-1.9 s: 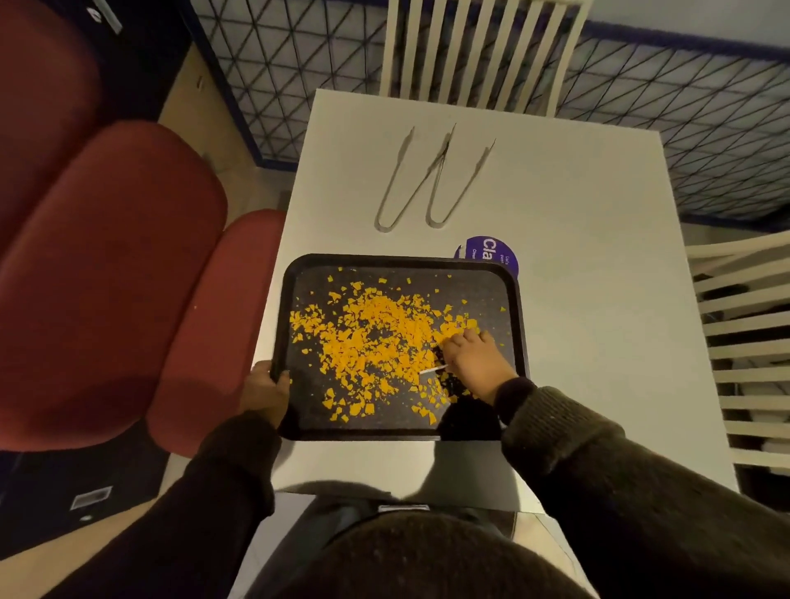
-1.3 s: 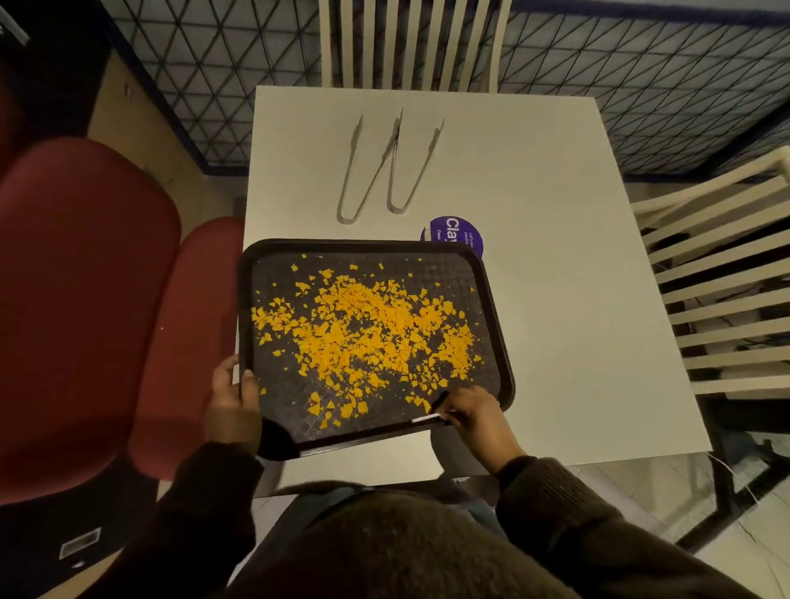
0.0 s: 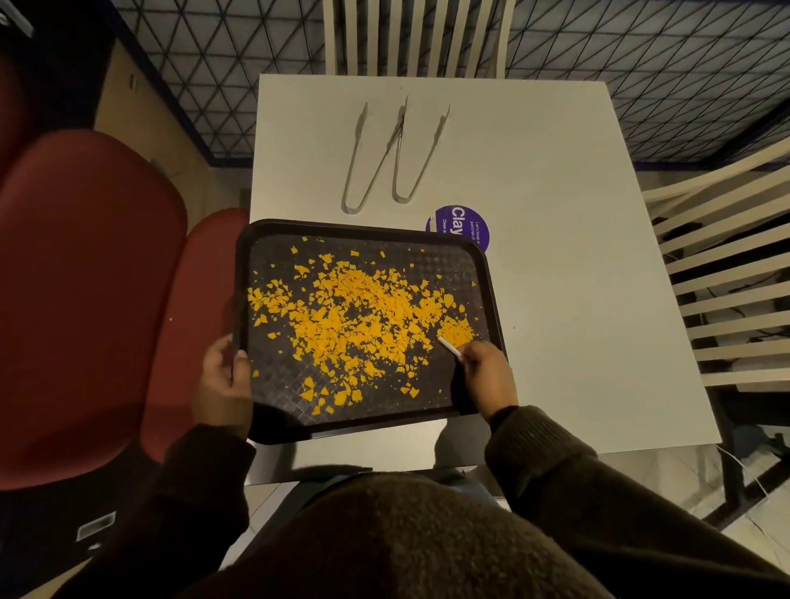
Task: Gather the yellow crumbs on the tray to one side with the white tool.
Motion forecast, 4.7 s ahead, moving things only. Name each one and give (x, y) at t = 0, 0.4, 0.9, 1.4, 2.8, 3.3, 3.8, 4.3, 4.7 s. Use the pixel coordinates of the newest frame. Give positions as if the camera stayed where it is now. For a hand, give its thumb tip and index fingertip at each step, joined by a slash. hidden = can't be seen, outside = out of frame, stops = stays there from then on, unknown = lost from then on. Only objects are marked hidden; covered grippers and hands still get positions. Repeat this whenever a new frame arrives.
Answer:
small white scraper tool: (451, 348) (407, 392) (400, 401) (444, 324) (413, 327) (392, 358) (384, 407) (383, 366) (350, 399)
right hand: (464, 358)/(458, 359) (428, 396)/(418, 392) (420, 403)/(414, 400) (449, 336)/(447, 337) (426, 335)/(418, 341) (408, 367)/(401, 365) (405, 401)/(393, 398) (398, 369)/(392, 368) (371, 399)/(360, 395)

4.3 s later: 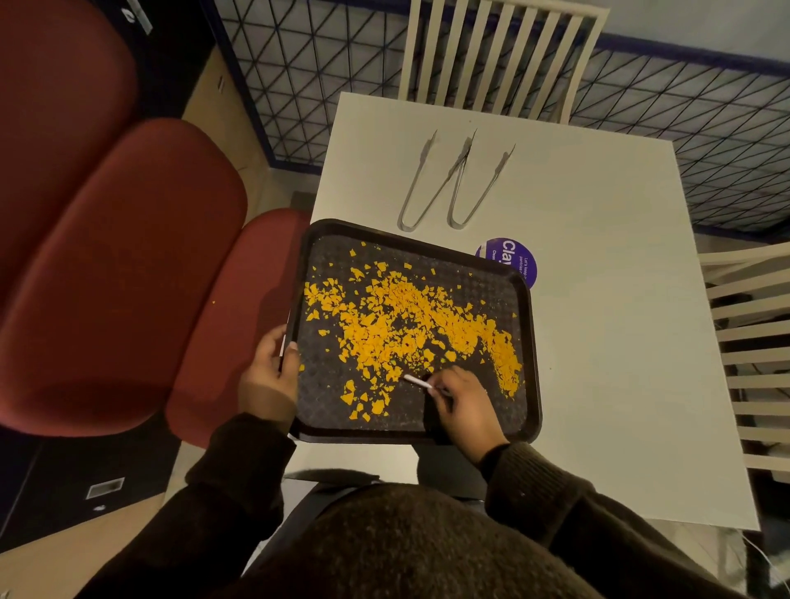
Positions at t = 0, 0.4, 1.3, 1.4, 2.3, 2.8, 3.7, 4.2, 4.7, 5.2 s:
small white scraper tool: (420, 383) (385, 409) (362, 394) (376, 372) (387, 419) (426, 362) (444, 375) (469, 349) (441, 355) (425, 370)
right hand: (434, 388)/(428, 386) (404, 413)/(394, 407) (380, 396)/(374, 391) (388, 382)/(384, 379) (404, 418)/(398, 414) (436, 373)/(433, 376) (459, 387)/(453, 390) (478, 363)/(473, 364) (454, 370)/(446, 372) (437, 383)/(435, 386)

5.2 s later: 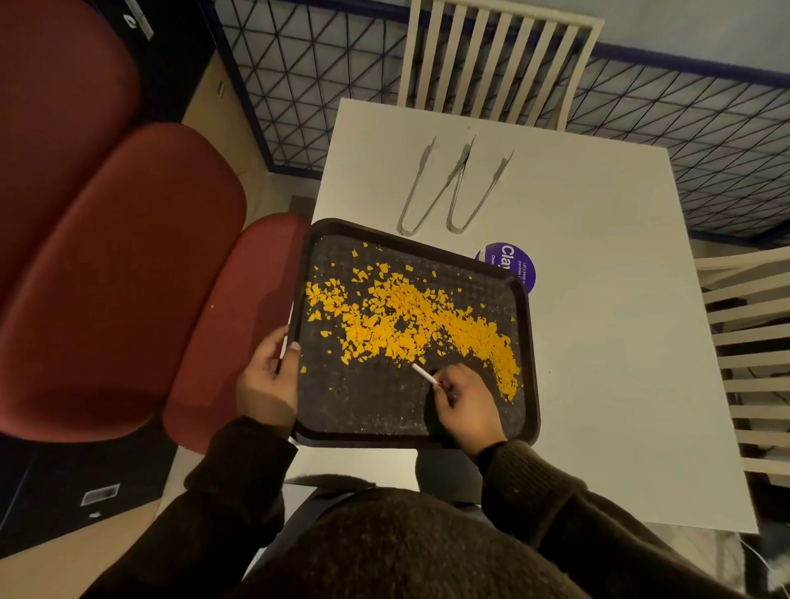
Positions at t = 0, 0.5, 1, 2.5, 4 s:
small white scraper tool: (426, 374) (450, 348) (317, 410) (401, 344) (458, 342)
right hand: (438, 388)/(436, 390) (454, 363)/(453, 362) (335, 406)/(327, 402) (411, 360)/(408, 363) (475, 354)/(466, 356)

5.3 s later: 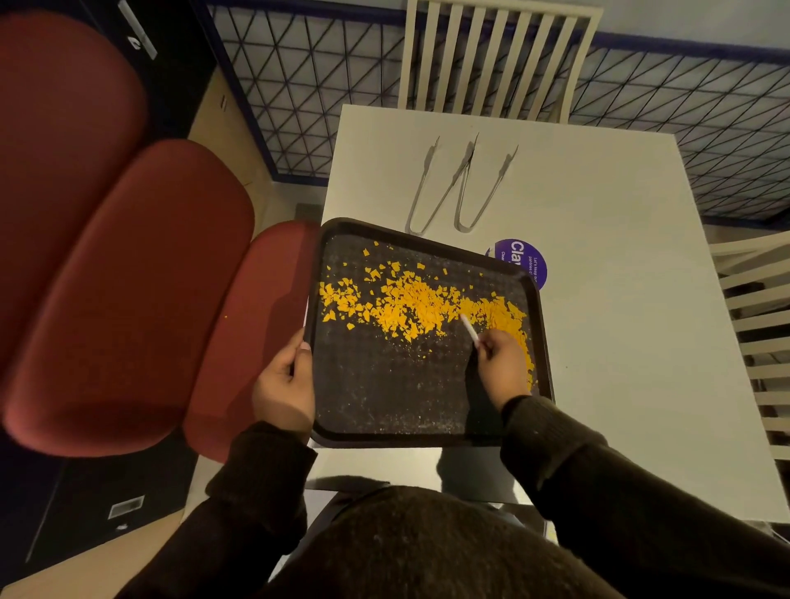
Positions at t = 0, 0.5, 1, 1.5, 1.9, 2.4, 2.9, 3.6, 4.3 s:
small white scraper tool: (470, 329) (422, 377) (446, 321) (402, 355) (414, 330) (406, 316) (395, 319) (427, 329) (424, 341)
yellow crumbs: (428, 309) (431, 308) (438, 305) (440, 304) (441, 305) (443, 304) (448, 306) (466, 312) (467, 312)
right hand: (481, 344)/(475, 345) (444, 383)/(438, 382) (457, 333)/(451, 335) (421, 364)/(413, 358) (425, 344)/(422, 345) (418, 332)/(413, 330) (406, 335)/(401, 332) (438, 345)/(433, 340) (438, 353)/(432, 351)

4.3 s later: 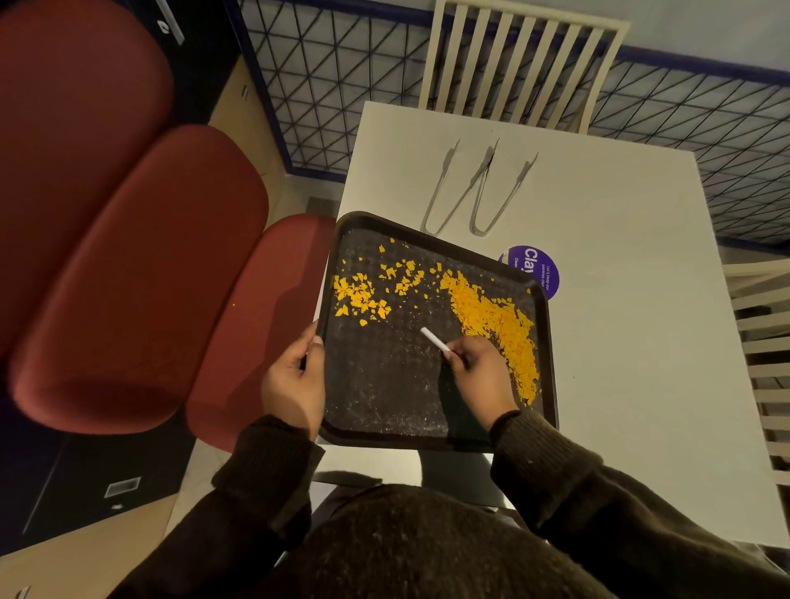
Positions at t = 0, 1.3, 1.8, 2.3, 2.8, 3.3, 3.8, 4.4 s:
small white scraper tool: (436, 341) (353, 344) (372, 293) (356, 276) (352, 279) (414, 265) (351, 323) (420, 292)
right hand: (449, 353)/(443, 352) (373, 352)/(369, 351) (380, 311)/(376, 313) (362, 289)/(362, 289) (352, 291)/(354, 293) (404, 278)/(409, 275) (367, 336)/(362, 331) (427, 307)/(422, 303)

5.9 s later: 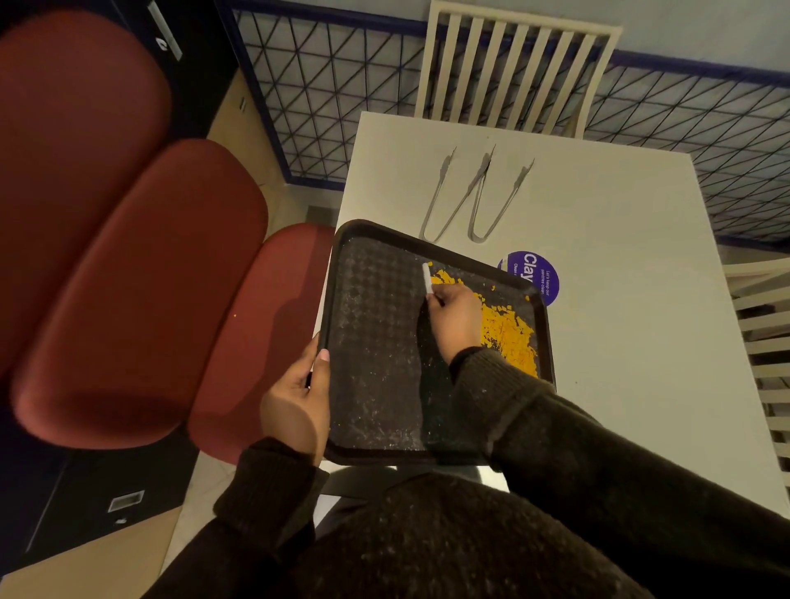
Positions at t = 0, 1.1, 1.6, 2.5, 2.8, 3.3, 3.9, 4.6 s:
small white scraper tool: (427, 279) (436, 291) (440, 319) (473, 340) (486, 332) (492, 363) (456, 354) (476, 321)
right hand: (432, 295)/(430, 287) (439, 306)/(440, 297) (447, 338)/(443, 330) (484, 356)/(478, 352) (495, 348)/(491, 342) (506, 375)/(497, 361) (467, 370)/(459, 358) (483, 337)/(478, 326)

